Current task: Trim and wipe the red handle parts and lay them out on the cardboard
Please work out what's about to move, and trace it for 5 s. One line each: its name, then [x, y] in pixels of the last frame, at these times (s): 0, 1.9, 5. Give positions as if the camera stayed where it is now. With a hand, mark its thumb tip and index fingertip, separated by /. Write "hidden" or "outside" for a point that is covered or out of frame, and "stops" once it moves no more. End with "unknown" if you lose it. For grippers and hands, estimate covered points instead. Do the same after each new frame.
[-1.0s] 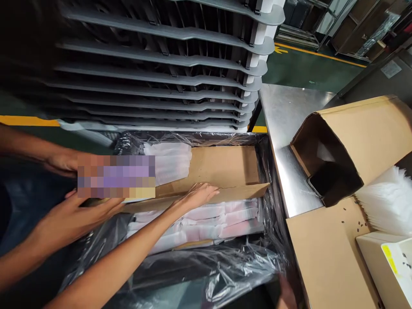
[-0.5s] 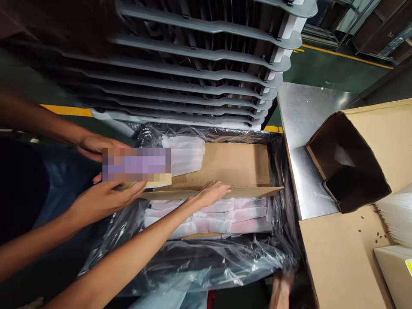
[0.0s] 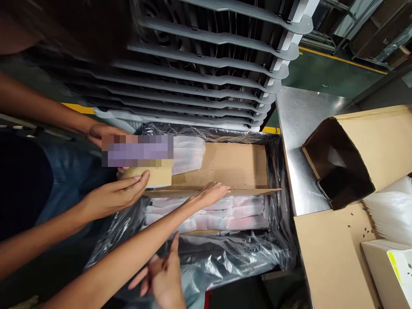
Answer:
left hand: [228, 189]/[229, 188] [227, 200]/[238, 195] unknown
right hand: [148, 262]/[172, 243] [283, 283]/[286, 276] unknown

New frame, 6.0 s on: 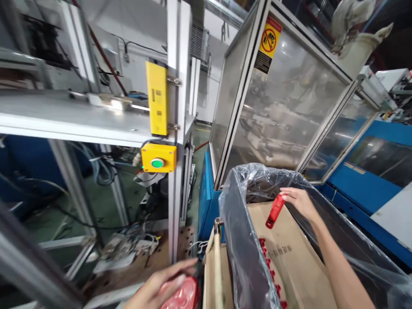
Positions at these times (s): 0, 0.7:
plain red plastic handle shell: [275, 211] [86, 200]
left hand: [190, 270]/[202, 255] [55, 197]/[118, 188]
right hand: [279, 195]/[279, 191] [105, 229]/[129, 196]

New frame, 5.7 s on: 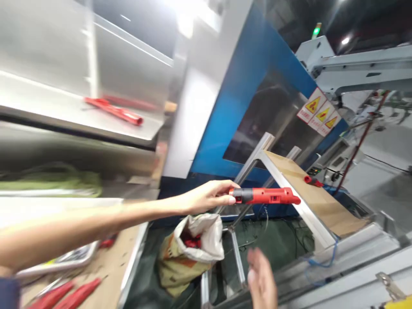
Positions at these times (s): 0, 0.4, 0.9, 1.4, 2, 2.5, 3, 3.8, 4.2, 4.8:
red handle part with black grip: [264, 197] outside hidden hidden hidden outside outside outside outside outside
left hand: [236, 202]/[240, 197] outside unknown
right hand: [256, 266]/[259, 241] [194, 294]/[206, 254] outside outside outside outside outside/[26, 240] outside outside outside

